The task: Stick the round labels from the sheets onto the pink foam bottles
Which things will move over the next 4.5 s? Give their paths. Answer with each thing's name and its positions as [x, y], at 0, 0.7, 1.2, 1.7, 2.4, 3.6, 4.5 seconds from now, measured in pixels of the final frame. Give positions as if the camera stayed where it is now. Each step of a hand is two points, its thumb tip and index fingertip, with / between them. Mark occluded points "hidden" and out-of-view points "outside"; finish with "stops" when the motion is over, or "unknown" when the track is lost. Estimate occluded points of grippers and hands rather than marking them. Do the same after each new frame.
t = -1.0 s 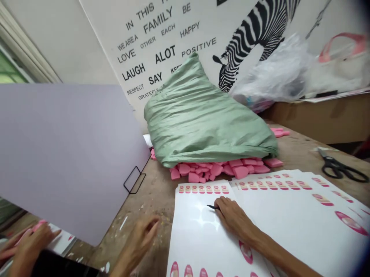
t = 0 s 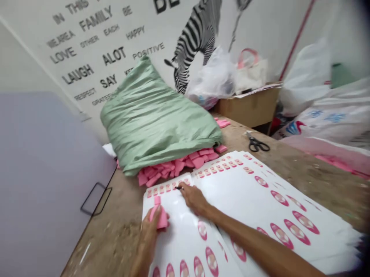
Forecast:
black tweezers: [180, 188] [206, 213] [256, 194] [235, 213] [206, 240] [205, 236] [204, 245]
white sheet with pink oval labels: [182, 235] [175, 241] [225, 219] [227, 217] [231, 215] stops
pink foam bottle: [159, 215] [133, 262] [149, 264] [149, 252] [174, 264] [175, 264] hidden
left hand: [160, 207]/[162, 209] [138, 251]/[142, 246] [154, 257]/[156, 251] [156, 242]/[159, 242] [180, 251]/[187, 247] [181, 251]/[187, 249] unknown
right hand: [182, 191]/[179, 190] [199, 218]/[206, 215] [241, 196]/[249, 202] unknown

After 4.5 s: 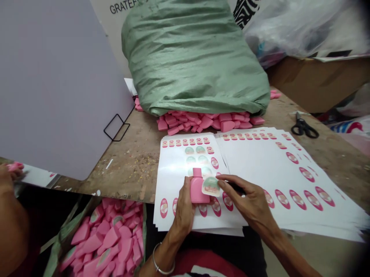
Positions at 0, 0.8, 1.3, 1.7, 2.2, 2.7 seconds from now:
black tweezers: [232, 185] [217, 189] [224, 176] [228, 146] [219, 168] [207, 201]
pink foam bottle: hidden hidden [197, 189] [172, 185] [143, 163] [139, 166]
right hand: [221, 182]/[220, 180] [207, 188]/[204, 184] [204, 184]/[210, 168] [216, 149]/[218, 142] [232, 129]/[233, 124] [212, 202]/[198, 198]

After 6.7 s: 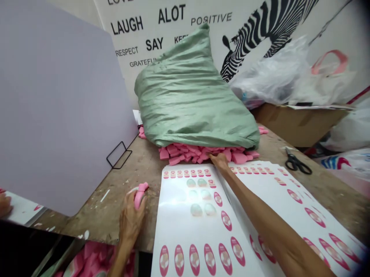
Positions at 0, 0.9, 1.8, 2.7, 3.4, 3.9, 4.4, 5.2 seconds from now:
black tweezers: hidden [209, 207] [209, 207] [208, 216] [206, 215] [206, 192] [212, 198] [221, 206]
pink foam bottle: [140, 196] [132, 192] stops
pink foam bottle: hidden [183, 217] [188, 216] [189, 216] [189, 216] [187, 233] [139, 194] [139, 195]
left hand: [144, 196]/[139, 189] [188, 209]/[188, 211] [190, 206]/[191, 208] [172, 205]/[189, 206] [195, 221]/[193, 209] [193, 233]/[195, 222] [148, 187]/[142, 181] [212, 206]/[209, 209]
right hand: [207, 150]/[211, 157] [207, 206]/[209, 208] [206, 206]/[208, 211] [197, 215]/[194, 211] [197, 215]/[196, 208] [196, 203]/[197, 180] [202, 157]/[211, 163] [220, 204]/[221, 205]

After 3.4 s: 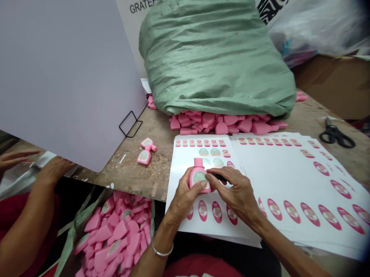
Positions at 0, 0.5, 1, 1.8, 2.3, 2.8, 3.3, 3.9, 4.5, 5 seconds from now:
black tweezers: [218, 177] [219, 158] [225, 163] [234, 172] [237, 172] [241, 175] [236, 171] [235, 174] [240, 168] [221, 155]
pink foam bottle: [199, 178] [199, 188] [154, 156] stops
pink foam bottle: hidden hidden hidden [218, 173] [217, 172] [214, 170] [213, 170] [215, 172] [215, 172] [207, 178]
left hand: [207, 180]/[205, 171] [205, 189]/[207, 182] [160, 151]/[154, 145] [225, 170]/[221, 173] [224, 169]/[220, 168] [219, 165]/[217, 167] [200, 161]/[215, 165] [201, 163]/[218, 166] [225, 175]/[222, 165] [214, 182]/[214, 173]
right hand: [209, 176]/[208, 171] [209, 166]/[210, 147] [218, 125]/[227, 132] [233, 170]/[233, 171] [233, 171]/[234, 174] [232, 174]/[237, 174] [230, 167]/[227, 168] [224, 171]/[221, 170] [223, 172]/[228, 159] [208, 164]/[210, 151]

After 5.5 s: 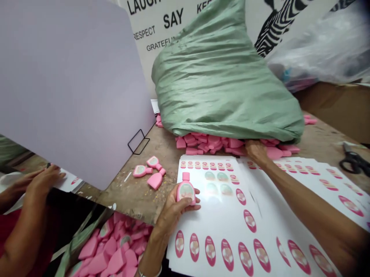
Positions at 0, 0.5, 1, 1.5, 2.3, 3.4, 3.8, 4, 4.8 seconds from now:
black tweezers: [233, 189] [237, 198] [244, 187] [240, 191] [242, 186] [241, 186] [252, 190] [245, 193] [241, 194]
pink foam bottle: [186, 192] [177, 186] stops
pink foam bottle: hidden [226, 202] [217, 197] [222, 192] [222, 192] [221, 192] [224, 195] [226, 197] [225, 197]
left hand: [195, 197]/[194, 189] [211, 198]/[208, 182] [225, 190]/[220, 191] [231, 189]/[223, 188] [230, 188]/[223, 188] [229, 187]/[223, 187] [211, 178]/[225, 186] [212, 181]/[228, 188] [219, 187]/[227, 189]
right hand: [244, 145]/[245, 146] [240, 192]/[230, 191] [241, 186]/[242, 188] [237, 189]/[239, 192] [237, 186]/[239, 187] [232, 185]/[238, 186] [240, 186]/[235, 185] [233, 190]/[229, 188] [231, 193]/[226, 188]

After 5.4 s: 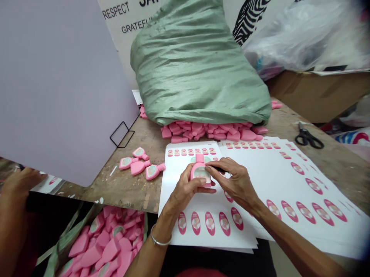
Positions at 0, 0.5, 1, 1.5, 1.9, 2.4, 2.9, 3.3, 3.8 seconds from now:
black tweezers: [217, 169] [214, 163] [221, 167] [227, 170] [212, 166] [209, 168] [215, 166] [209, 171] [207, 171]
pink foam bottle: [201, 172] [205, 177] [151, 173] [142, 176] stops
pink foam bottle: hidden hidden [255, 135] [215, 169] [190, 172] [190, 172] [186, 170] [190, 172] [190, 172]
left hand: [207, 178]/[207, 167] [214, 188]/[212, 172] [157, 167]/[153, 169] [199, 166]/[199, 165] [196, 166]/[192, 166] [196, 168]/[192, 165] [189, 163]/[189, 164] [179, 162]/[192, 162] [179, 162]/[191, 163]
right hand: [208, 169]/[205, 166] [203, 172]/[205, 152] [229, 135]/[240, 135] [215, 175]/[218, 164] [210, 164]/[211, 164] [205, 168]/[207, 171] [206, 165]/[210, 167] [198, 170]/[197, 168] [197, 171]/[197, 169]

